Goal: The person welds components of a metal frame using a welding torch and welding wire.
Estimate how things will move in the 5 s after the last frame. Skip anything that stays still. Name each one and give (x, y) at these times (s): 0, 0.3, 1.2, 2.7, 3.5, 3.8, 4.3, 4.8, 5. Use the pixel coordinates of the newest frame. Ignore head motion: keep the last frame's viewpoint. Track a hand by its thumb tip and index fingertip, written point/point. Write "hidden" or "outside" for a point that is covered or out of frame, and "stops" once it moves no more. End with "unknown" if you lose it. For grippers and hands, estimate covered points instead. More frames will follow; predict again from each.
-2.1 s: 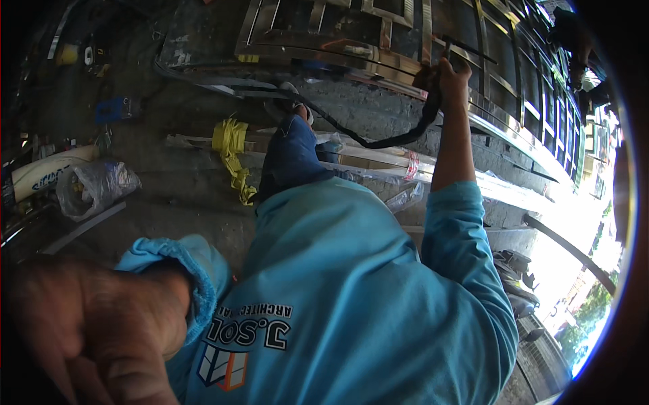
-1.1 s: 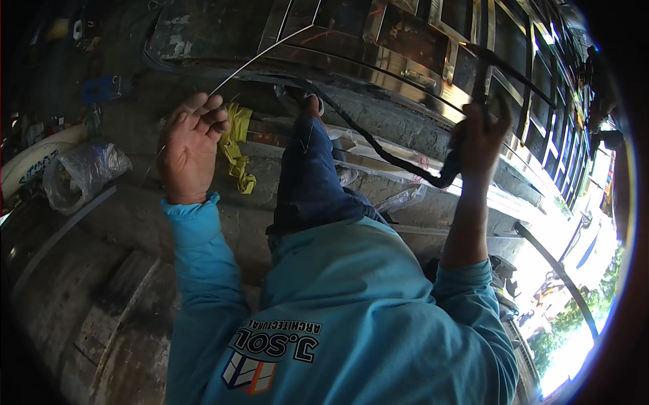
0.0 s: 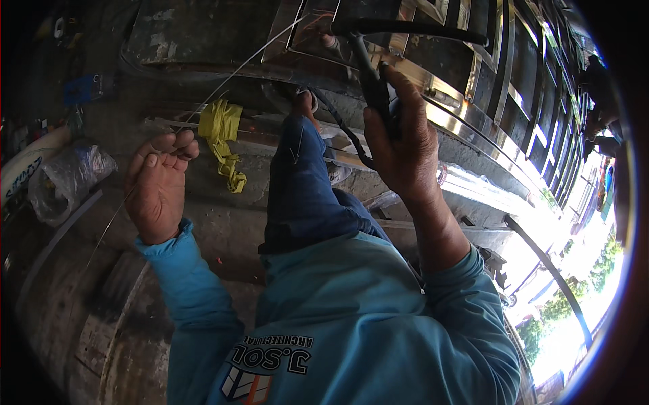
black welding torch with cable: (372, 81) (372, 82) (376, 78) (361, 83) (353, 90) (351, 88) hidden hidden outside
thin welding filler wire: (189, 118) (191, 126) (192, 112) (228, 94) (214, 110) (215, 106) (265, 138) (304, 164) (306, 204)
left hand: (147, 162)/(167, 133) (153, 162)/(173, 135) (150, 149)/(168, 127) (234, 92)/(245, 72) (230, 89)/(243, 75) (227, 96)/(239, 81) (346, 156)/(349, 134) (319, 166)/(326, 153) (343, 193)/(347, 179)
right hand: (369, 115)/(389, 69) (372, 115)/(391, 70) (374, 114)/(393, 69) (360, 120)/(377, 77) (342, 120)/(373, 89) (344, 117)/(366, 83) unknown

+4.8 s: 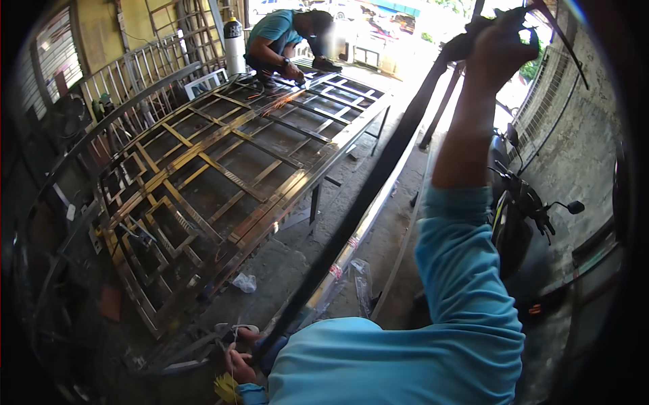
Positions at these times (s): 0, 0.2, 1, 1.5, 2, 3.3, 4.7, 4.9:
black welding torch with cable: (497, 24) (546, 57) (284, 256) (197, 302) (181, 308) (177, 315) stops
thin welding filler wire: (229, 356) (249, 368) (221, 346) (176, 367) (164, 350) (162, 358) (164, 361) (166, 363)
left hand: (231, 350)/(234, 343) (249, 347)/(251, 340) (221, 349)/(222, 342) (176, 369)/(176, 361) (159, 356)/(163, 349) stops
right hand: (494, 16)/(508, 14) (548, 47)/(563, 65) (288, 269)/(288, 242) (214, 313)/(194, 290) (196, 317)/(175, 300) (191, 323)/(170, 309) stops

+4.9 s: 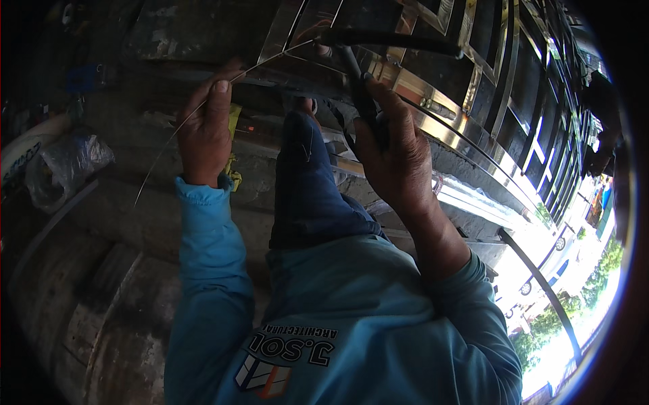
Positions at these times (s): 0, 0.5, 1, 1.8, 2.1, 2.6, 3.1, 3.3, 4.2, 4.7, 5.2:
black welding torch with cable: (360, 91) (519, 146) (509, 133) (500, 129) (502, 129) (502, 128) (504, 129) (504, 127) (514, 44) stops
thin welding filler wire: (213, 93) (203, 87) (190, 94) (184, 102) (181, 106) (179, 112) (178, 113) (176, 115) (213, 96) (218, 91) (219, 90)
left hand: (220, 83)/(233, 72) (205, 79)/(218, 65) (202, 79)/(215, 66) (204, 79)/(217, 66) (205, 79)/(219, 65) (207, 79)/(220, 66) (208, 80)/(223, 65) (207, 80)/(222, 65) (213, 91)/(226, 82) stops
right hand: (357, 125)/(375, 77) (518, 148)/(527, 146) (512, 137)/(518, 130) (505, 134)/(504, 132) (506, 133)/(503, 131) (505, 133)/(506, 132) (506, 135)/(507, 129) (504, 132)/(507, 127) (512, 31)/(520, 36) (512, 35)/(514, 37) (517, 35)/(525, 47)

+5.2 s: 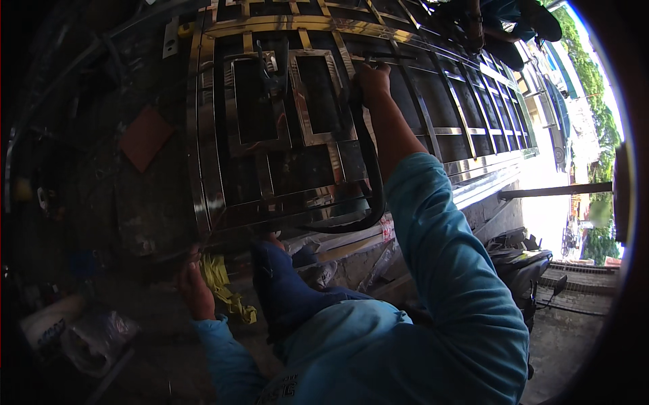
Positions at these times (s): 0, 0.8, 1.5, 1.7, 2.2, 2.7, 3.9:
black welding torch with cable: (365, 69) (375, 70) (268, 222) (267, 224) (268, 224) (266, 227) (437, 269)
thin welding filler wire: (193, 261) (197, 268) (191, 275) (192, 274) (192, 274) (194, 272) (204, 253)
left hand: (190, 262)/(195, 251) (197, 259)/(201, 247) (193, 261)/(200, 249) (194, 260)/(201, 250) (194, 260)/(201, 250) (194, 262)/(199, 248) (215, 228)/(212, 209)
right hand: (361, 65)/(377, 64) (365, 59)/(374, 59) (282, 242)/(271, 210) (281, 244)/(268, 212) (283, 245)/(268, 214) (281, 244)/(266, 214) (442, 289)/(434, 247)

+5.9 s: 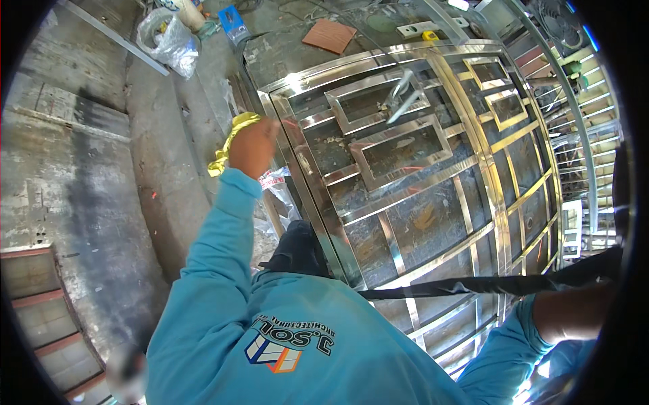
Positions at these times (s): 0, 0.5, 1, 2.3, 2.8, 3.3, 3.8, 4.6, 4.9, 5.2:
black welding torch with cable: hidden (298, 53) (347, 64) (295, 83) (290, 89) (297, 85) (295, 88) (292, 90) stops
thin welding filler wire: hidden (325, 115) (334, 98) (306, 107) (298, 105) (303, 108) (299, 105) stops
left hand: (277, 123)/(272, 127) (329, 123)/(324, 117) (338, 127)/(341, 110) (332, 119)/(326, 107) (324, 116)/(321, 102) (331, 119)/(322, 104) (329, 116)/(320, 103) stops

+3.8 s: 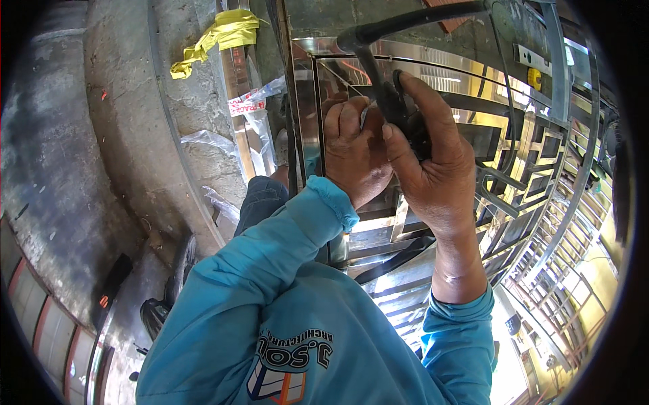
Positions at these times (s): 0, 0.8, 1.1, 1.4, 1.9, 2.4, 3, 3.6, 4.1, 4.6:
black welding torch with cable: (386, 96) (379, 93) (372, 94) (369, 94) stops
right hand: (391, 129)/(405, 76) (387, 128)/(397, 75) (383, 125)/(384, 75) (382, 124)/(378, 76) (381, 126)/(377, 76) (381, 124)/(380, 76) (380, 120)/(381, 69) (382, 123)/(379, 74) stops

